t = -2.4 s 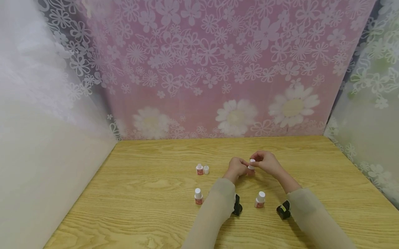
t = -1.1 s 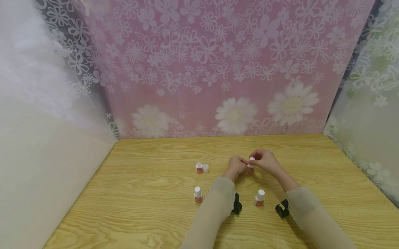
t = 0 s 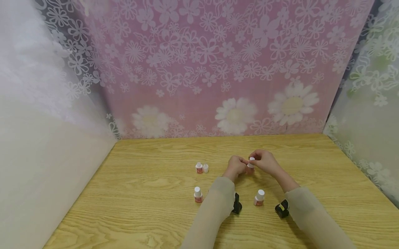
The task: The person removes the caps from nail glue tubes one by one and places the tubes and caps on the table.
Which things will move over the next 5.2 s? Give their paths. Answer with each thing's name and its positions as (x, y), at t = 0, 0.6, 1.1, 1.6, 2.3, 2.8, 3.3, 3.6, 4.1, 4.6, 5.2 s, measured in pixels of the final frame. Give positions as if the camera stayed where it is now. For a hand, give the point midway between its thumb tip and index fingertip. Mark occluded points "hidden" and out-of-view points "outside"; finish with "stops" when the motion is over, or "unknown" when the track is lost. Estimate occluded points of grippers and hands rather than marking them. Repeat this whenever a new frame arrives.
white nail glue cap with brush: (252, 160) (251, 160) (251, 160) (252, 160) (252, 159) (252, 159) (253, 156) (254, 154) stops
right hand: (254, 159) (254, 159) (254, 158) (254, 158) (253, 161) (254, 160) (255, 156) (256, 154) (257, 151) stops

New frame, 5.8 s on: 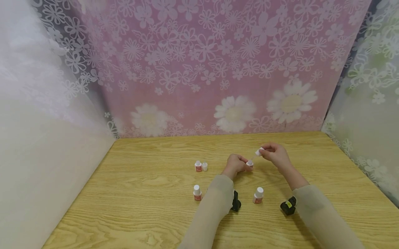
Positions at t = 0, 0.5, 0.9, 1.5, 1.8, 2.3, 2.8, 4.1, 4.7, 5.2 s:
white nail glue cap with brush: (259, 151) (261, 153) (262, 153) (261, 152) (261, 152) (263, 152) (262, 155) (259, 163) stops
right hand: (264, 148) (265, 149) (266, 150) (267, 152) (267, 153) (266, 152) (265, 154) (261, 164) stops

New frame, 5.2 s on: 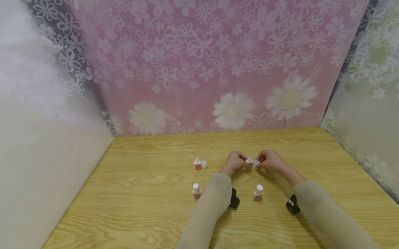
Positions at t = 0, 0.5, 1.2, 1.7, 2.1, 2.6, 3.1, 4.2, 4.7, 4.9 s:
left hand: (254, 164) (254, 164) (246, 160) (248, 162) (240, 162) (224, 166) (207, 172) (198, 187) (204, 193) (203, 193)
right hand: (260, 164) (260, 164) (262, 158) (262, 159) (258, 162) (250, 168) (234, 171) (201, 181) (200, 188) (199, 188)

